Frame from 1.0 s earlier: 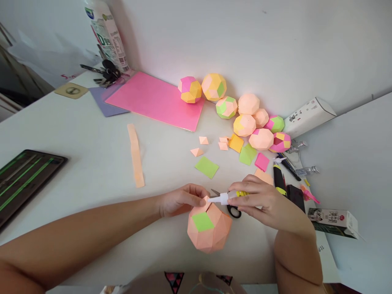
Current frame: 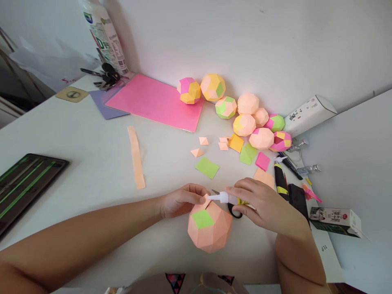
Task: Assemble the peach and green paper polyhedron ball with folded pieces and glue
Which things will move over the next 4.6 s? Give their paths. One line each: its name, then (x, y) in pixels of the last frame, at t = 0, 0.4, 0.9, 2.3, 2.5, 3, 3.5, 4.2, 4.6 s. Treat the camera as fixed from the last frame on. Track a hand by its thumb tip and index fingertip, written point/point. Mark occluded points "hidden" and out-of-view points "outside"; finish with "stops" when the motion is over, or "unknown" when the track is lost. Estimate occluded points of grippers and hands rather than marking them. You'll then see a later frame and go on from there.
open peach and green paper ball: (209, 226) (210, 226) (209, 225) (208, 225) (208, 226) (207, 226) (208, 226) (210, 231) (208, 236)
small glue bottle with yellow label: (232, 198) (232, 199) (231, 198) (228, 197) (228, 197) (229, 197) (230, 198) (234, 171) (241, 169)
left hand: (206, 203)/(203, 205) (208, 203)/(201, 206) (207, 202)/(200, 205) (206, 201)/(202, 204) (207, 203)/(202, 205) (207, 203)/(201, 206) (208, 203)/(203, 207) (210, 210)/(206, 214) (212, 216)/(208, 219)
right hand: (234, 205)/(223, 193) (238, 200)/(226, 199) (235, 205)/(223, 195) (232, 203)/(220, 190) (234, 203)/(220, 192) (236, 198)/(222, 193) (239, 197)/(222, 193) (236, 177)/(233, 172) (219, 219)/(217, 219)

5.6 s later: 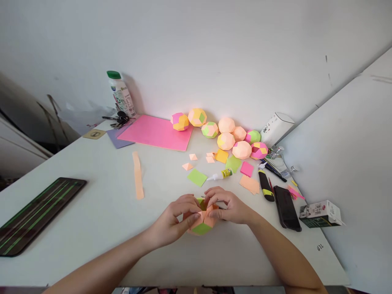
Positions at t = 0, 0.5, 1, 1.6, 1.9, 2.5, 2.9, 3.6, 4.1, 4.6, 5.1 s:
open peach and green paper ball: (203, 218) (198, 217) (197, 218) (197, 219) (197, 219) (197, 221) (196, 222) (196, 221) (196, 222) (200, 208) (198, 206)
left hand: (202, 213)/(200, 224) (199, 212)/(198, 222) (198, 212)/(196, 224) (197, 214)/(194, 226) (197, 217)/(194, 227) (200, 217)/(196, 230) (204, 222)/(200, 231) (202, 222)/(196, 234) (199, 219)/(193, 232) (190, 192)/(203, 195) (190, 189)/(207, 196)
right hand: (208, 216)/(209, 212) (207, 209)/(205, 213) (206, 211)/(203, 213) (202, 214)/(201, 217) (202, 216)/(201, 220) (201, 216)/(205, 222) (200, 220)/(204, 226) (202, 221)/(203, 227) (202, 220)/(204, 229) (212, 204)/(212, 213) (204, 216)/(205, 206)

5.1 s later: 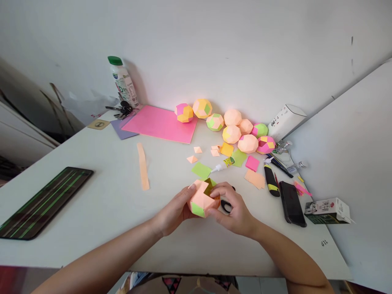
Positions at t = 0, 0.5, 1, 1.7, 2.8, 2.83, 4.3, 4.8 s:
open peach and green paper ball: (205, 199) (204, 199) (207, 204) (208, 203) (208, 202) (208, 201) (216, 235) (208, 231)
left hand: (197, 183)/(213, 190) (199, 189)/(203, 186) (203, 191)/(208, 192) (203, 191)/(212, 189) (205, 221)/(206, 184) (205, 219)/(205, 184) (210, 232)/(221, 209) (205, 206)/(221, 207)
right hand: (210, 210)/(212, 200) (208, 215)/(210, 200) (210, 210)/(210, 201) (217, 198)/(217, 193) (227, 182)/(221, 182) (226, 181)/(220, 181) (219, 211)/(217, 212) (218, 211)/(223, 217)

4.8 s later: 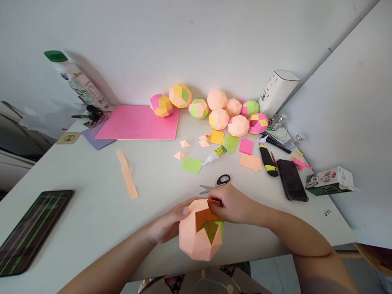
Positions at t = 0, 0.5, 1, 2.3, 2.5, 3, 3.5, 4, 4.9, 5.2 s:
open peach and green paper ball: (201, 230) (201, 227) (198, 235) (198, 231) (200, 229) (201, 227) (200, 228) (199, 228) (207, 213) (206, 210)
left hand: (191, 206)/(214, 201) (191, 204)/(212, 205) (190, 208)/(212, 209) (190, 205)/(212, 209) (189, 207)/(210, 205) (192, 206)/(211, 204) (190, 204)/(212, 206) (188, 204)/(211, 204) (208, 237)/(202, 191) (208, 233)/(202, 189)
right hand: (212, 205)/(218, 211) (217, 204)/(208, 202) (215, 207)/(214, 214) (211, 209)/(216, 216) (210, 209)/(213, 215) (210, 204)/(212, 211) (212, 204)/(209, 203) (209, 205)/(205, 197) (213, 197)/(215, 207) (213, 194)/(209, 200)

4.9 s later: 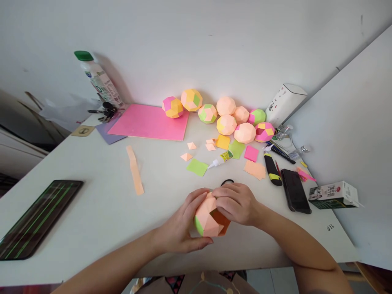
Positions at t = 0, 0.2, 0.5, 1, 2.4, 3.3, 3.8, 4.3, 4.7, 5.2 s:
open peach and green paper ball: (212, 216) (210, 212) (207, 204) (217, 194) (198, 186) (180, 202) (172, 207) (177, 206) stops
green paper rectangle: (197, 167) (197, 167) (197, 167) (197, 167) (197, 167) (197, 167) (197, 167) (196, 166) (180, 159) (179, 160)
black-handled scissors: (226, 183) (226, 183) (226, 183) (226, 183) (241, 185) (238, 180) stops
folded peach paper piece: (186, 157) (186, 157) (186, 157) (186, 157) (186, 157) (185, 158) (208, 137) hidden hidden hidden
left hand: (211, 240)/(209, 193) (211, 236)/(209, 192) (209, 225)/(202, 184) (199, 207)/(193, 171) (190, 217)/(190, 171) (189, 224)/(196, 176) (192, 224)/(197, 178) (187, 222)/(203, 178) (190, 212)/(192, 169) (195, 220)/(198, 181)
right hand: (219, 200)/(219, 210) (218, 197)/(215, 204) (213, 193)/(209, 180) unknown

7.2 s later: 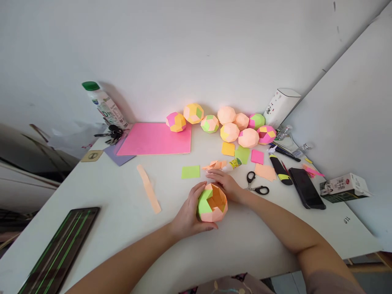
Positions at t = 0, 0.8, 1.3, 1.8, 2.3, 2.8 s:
open peach and green paper ball: (212, 203) (208, 200) (210, 198) (212, 198) (216, 201) (225, 208)
left hand: (219, 229)/(208, 184) (216, 221)/(205, 183) (215, 217)/(203, 182) (215, 218)/(203, 183) (217, 226)/(209, 186) (215, 235)/(213, 188)
right hand: (209, 183)/(205, 179) (214, 201)/(216, 202) (213, 210)/(212, 212) (212, 210)/(207, 206) (220, 199)/(214, 201) (220, 163)/(214, 166)

